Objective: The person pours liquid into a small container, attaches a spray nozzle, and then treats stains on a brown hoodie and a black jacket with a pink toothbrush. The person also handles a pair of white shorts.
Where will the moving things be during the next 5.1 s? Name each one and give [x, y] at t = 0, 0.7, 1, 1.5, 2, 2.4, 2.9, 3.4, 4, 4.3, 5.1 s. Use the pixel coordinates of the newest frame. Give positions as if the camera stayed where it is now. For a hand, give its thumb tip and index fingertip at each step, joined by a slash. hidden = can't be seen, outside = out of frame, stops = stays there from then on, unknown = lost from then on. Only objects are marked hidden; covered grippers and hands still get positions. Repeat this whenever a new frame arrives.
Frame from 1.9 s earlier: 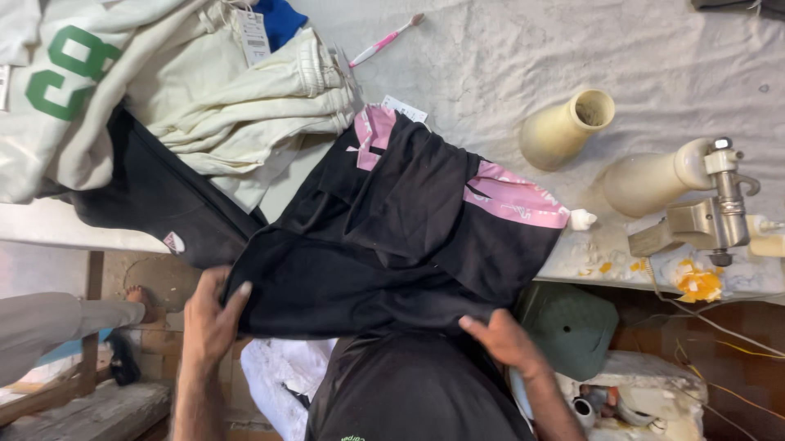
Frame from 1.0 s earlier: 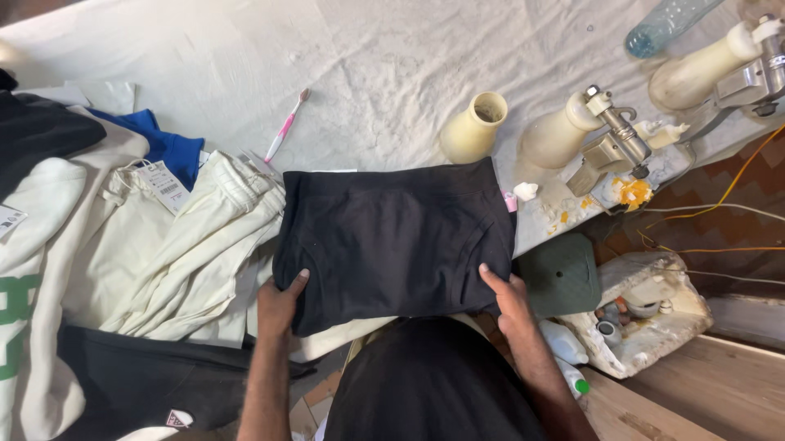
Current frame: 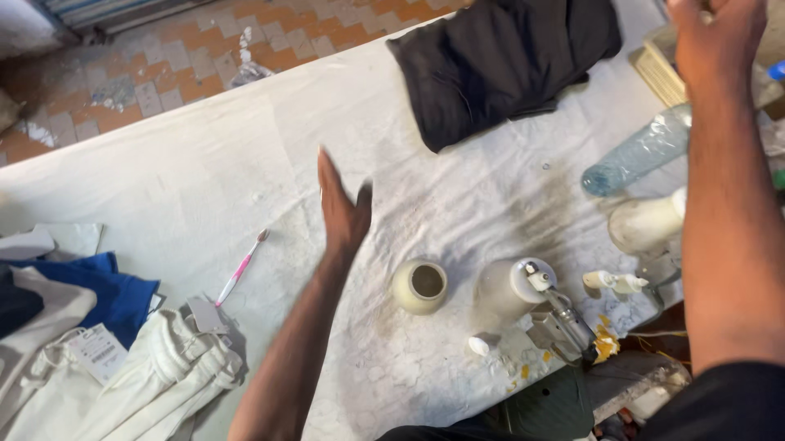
stack of folded white shorts: [153, 386] [153, 386] [153, 386] [255, 419] outside outside outside outside stops
white shorts with small logo: hidden hidden hidden hidden hidden hidden hidden outside [255, 424] [255, 424] outside
left hand: [369, 181]/[321, 146] outside outside outside outside outside outside outside outside outside outside
right hand: [662, 13]/outside outside/[338, 436] outside outside/[271, 433] [351, 428]/[338, 408] outside/[315, 440] [242, 405]/[258, 368] outside outside outside outside

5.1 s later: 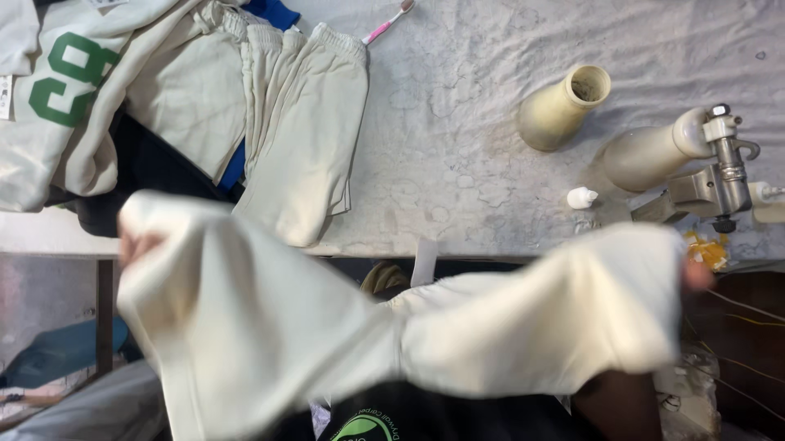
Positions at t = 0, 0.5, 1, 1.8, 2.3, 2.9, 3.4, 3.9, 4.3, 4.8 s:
white shorts with small logo: [399, 331] [388, 150] [389, 152] [398, 169] [399, 170] [395, 164] [393, 166] [389, 189] [386, 225] [393, 152]
left hand: [185, 245]/[166, 201] [321, 212]/[292, 199] [308, 228]/[315, 232] [334, 263]/[307, 256] [312, 176]/[301, 156] [287, 171]/[271, 161] [327, 255]/[313, 251] [301, 278]/[311, 266] [225, 153]/[243, 150] [367, 267]/[366, 265]
right hand: [674, 270]/[647, 224] [472, 218]/[482, 210] [479, 221]/[485, 219] [470, 260]/[493, 242] [464, 258]/[485, 246] [466, 250]/[487, 248] [456, 254]/[454, 251] [493, 276]/[478, 270] [580, 184]/[548, 158] [485, 245]/[513, 224]

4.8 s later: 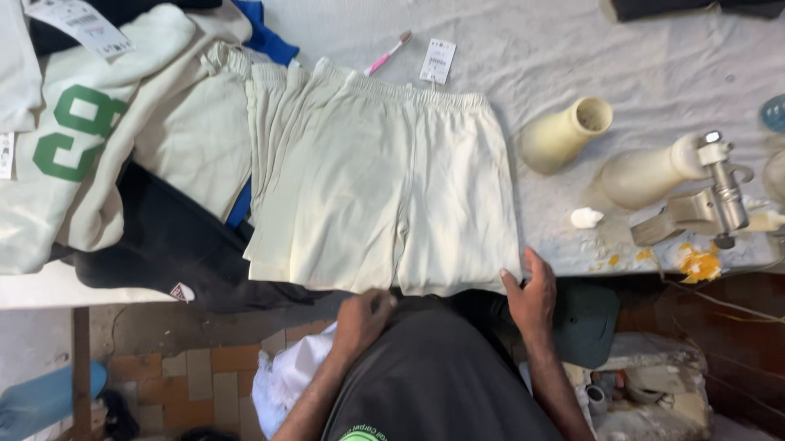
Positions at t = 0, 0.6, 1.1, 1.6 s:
white shorts with small logo: [405, 184] [405, 191] [403, 195] [441, 224]
left hand: [389, 302]/[385, 299] [421, 312]/[417, 318] [330, 244]/[308, 238] [333, 295]/[322, 292]
right hand: [503, 272]/[528, 249] [514, 286]/[521, 280] [518, 262]/[543, 242] [553, 266]/[569, 259]

